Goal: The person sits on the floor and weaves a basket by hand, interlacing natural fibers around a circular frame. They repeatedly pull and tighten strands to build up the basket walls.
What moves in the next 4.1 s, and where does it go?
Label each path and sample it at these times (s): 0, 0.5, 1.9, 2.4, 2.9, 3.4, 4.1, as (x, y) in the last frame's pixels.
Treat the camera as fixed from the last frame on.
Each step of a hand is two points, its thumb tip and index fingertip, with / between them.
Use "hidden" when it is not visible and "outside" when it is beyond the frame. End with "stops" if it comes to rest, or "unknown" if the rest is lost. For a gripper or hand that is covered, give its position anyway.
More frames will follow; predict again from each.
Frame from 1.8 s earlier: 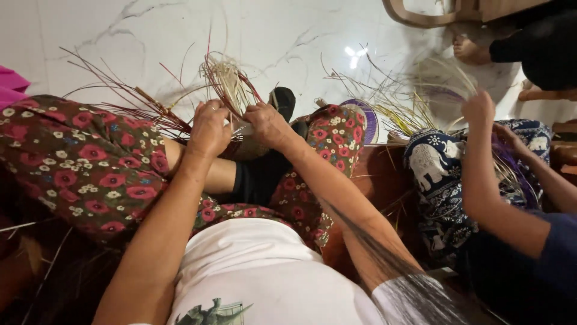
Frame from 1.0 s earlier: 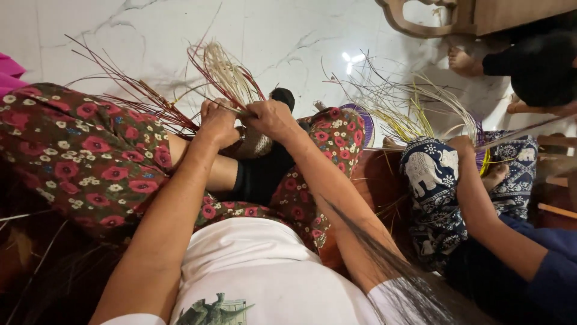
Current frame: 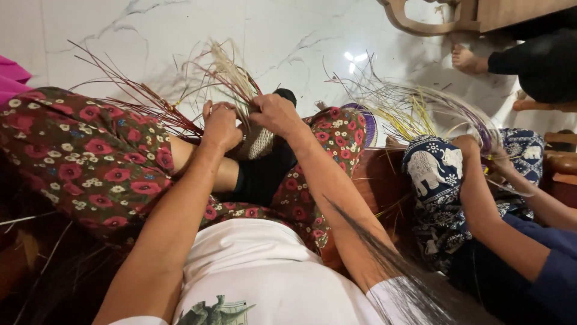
left hand: (238, 127)/(241, 122) (240, 128)/(239, 123) (252, 118)/(243, 125) (245, 123)/(244, 123) (246, 125)/(249, 124) (245, 128)/(245, 127) (253, 125)/(253, 124)
right hand: (249, 117)/(254, 115) (253, 118)/(259, 114) (258, 127)/(270, 123) (256, 121)/(269, 121) (255, 117)/(265, 116) (260, 122)/(270, 120) (257, 105)/(264, 106)

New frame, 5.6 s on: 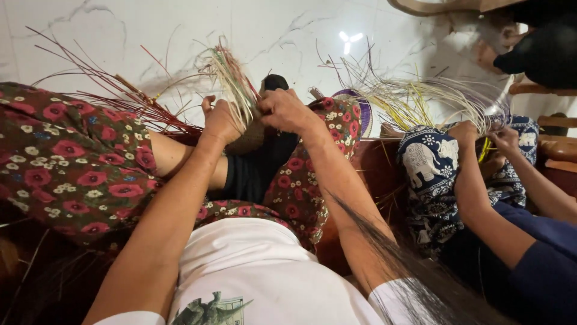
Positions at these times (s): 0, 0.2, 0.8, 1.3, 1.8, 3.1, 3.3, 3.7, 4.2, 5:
left hand: (246, 118)/(241, 119) (245, 122)/(242, 121) (249, 118)/(243, 121) (251, 108)/(241, 118) (248, 115)/(245, 120) (249, 112)/(244, 115) (253, 110)/(250, 113) (243, 111)/(243, 112) (247, 118)/(250, 118) (228, 93)/(242, 99)
right hand: (258, 120)/(264, 118) (248, 100)/(256, 100) (257, 107)/(260, 106) (256, 116)/(260, 114) (251, 105)/(257, 104) (259, 102)/(262, 103) (263, 112)/(270, 109) (255, 113)/(266, 110) (255, 101)/(266, 103) (260, 113)/(262, 108)

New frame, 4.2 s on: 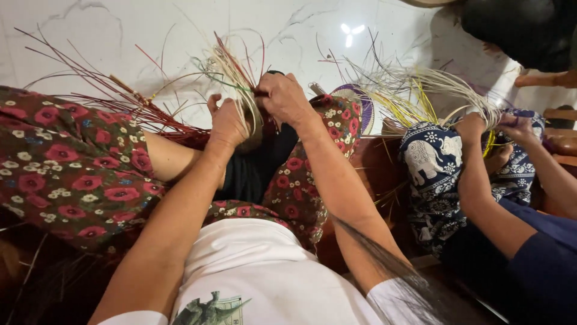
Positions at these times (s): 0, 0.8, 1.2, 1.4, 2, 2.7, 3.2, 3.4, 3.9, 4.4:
left hand: (246, 117)/(249, 117) (226, 91)/(241, 98) (225, 92)/(241, 96) (223, 94)/(237, 97) (254, 113)/(249, 118) (253, 111)/(249, 108) (221, 89)/(238, 93) (213, 94)/(235, 95) (243, 108)/(252, 109) (245, 106)/(244, 104)
right hand: (253, 100)/(264, 102) (258, 112)/(260, 107) (255, 97)/(255, 92) (264, 110)/(264, 105) (260, 107)/(261, 102) (263, 107)/(263, 104) (260, 107)/(262, 106) (264, 106)/(263, 102) (262, 103)/(260, 98) (264, 96)/(264, 98)

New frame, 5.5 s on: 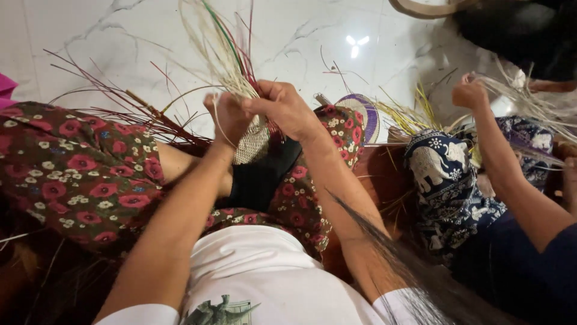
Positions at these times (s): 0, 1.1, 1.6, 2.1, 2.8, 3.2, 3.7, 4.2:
partly woven basket with cream and red strands: (252, 136) (256, 146) (257, 147) (259, 147) (259, 139) stops
left hand: (254, 106)/(252, 104) (194, 48)/(205, 42) (195, 39)/(186, 30) (130, 5)/(91, 8) (291, 177)/(282, 140) (296, 217)/(302, 180) (329, 259)/(335, 253) (271, 116)/(266, 112)
right hand: (241, 104)/(246, 104) (278, 193)/(273, 171) (288, 218)/(284, 214) (283, 198)/(278, 191) (363, 123)/(404, 97) (283, 101)/(286, 87) (274, 110)/(269, 109) (272, 111)/(269, 111)

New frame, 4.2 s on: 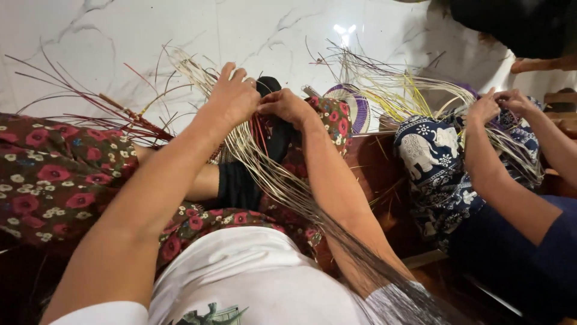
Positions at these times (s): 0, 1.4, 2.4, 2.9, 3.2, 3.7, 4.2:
left hand: (258, 115)/(253, 111) (243, 104)/(236, 109) (267, 144)/(271, 128) (259, 128)/(265, 118) (257, 119)/(253, 113) (244, 109)/(244, 113) (248, 111)/(237, 100)
right hand: (259, 109)/(255, 109) (251, 102)/(243, 99) (286, 83)/(294, 92) (248, 112)/(247, 112) (260, 109)/(261, 110) (252, 102)/(257, 108) (267, 79)/(263, 83)

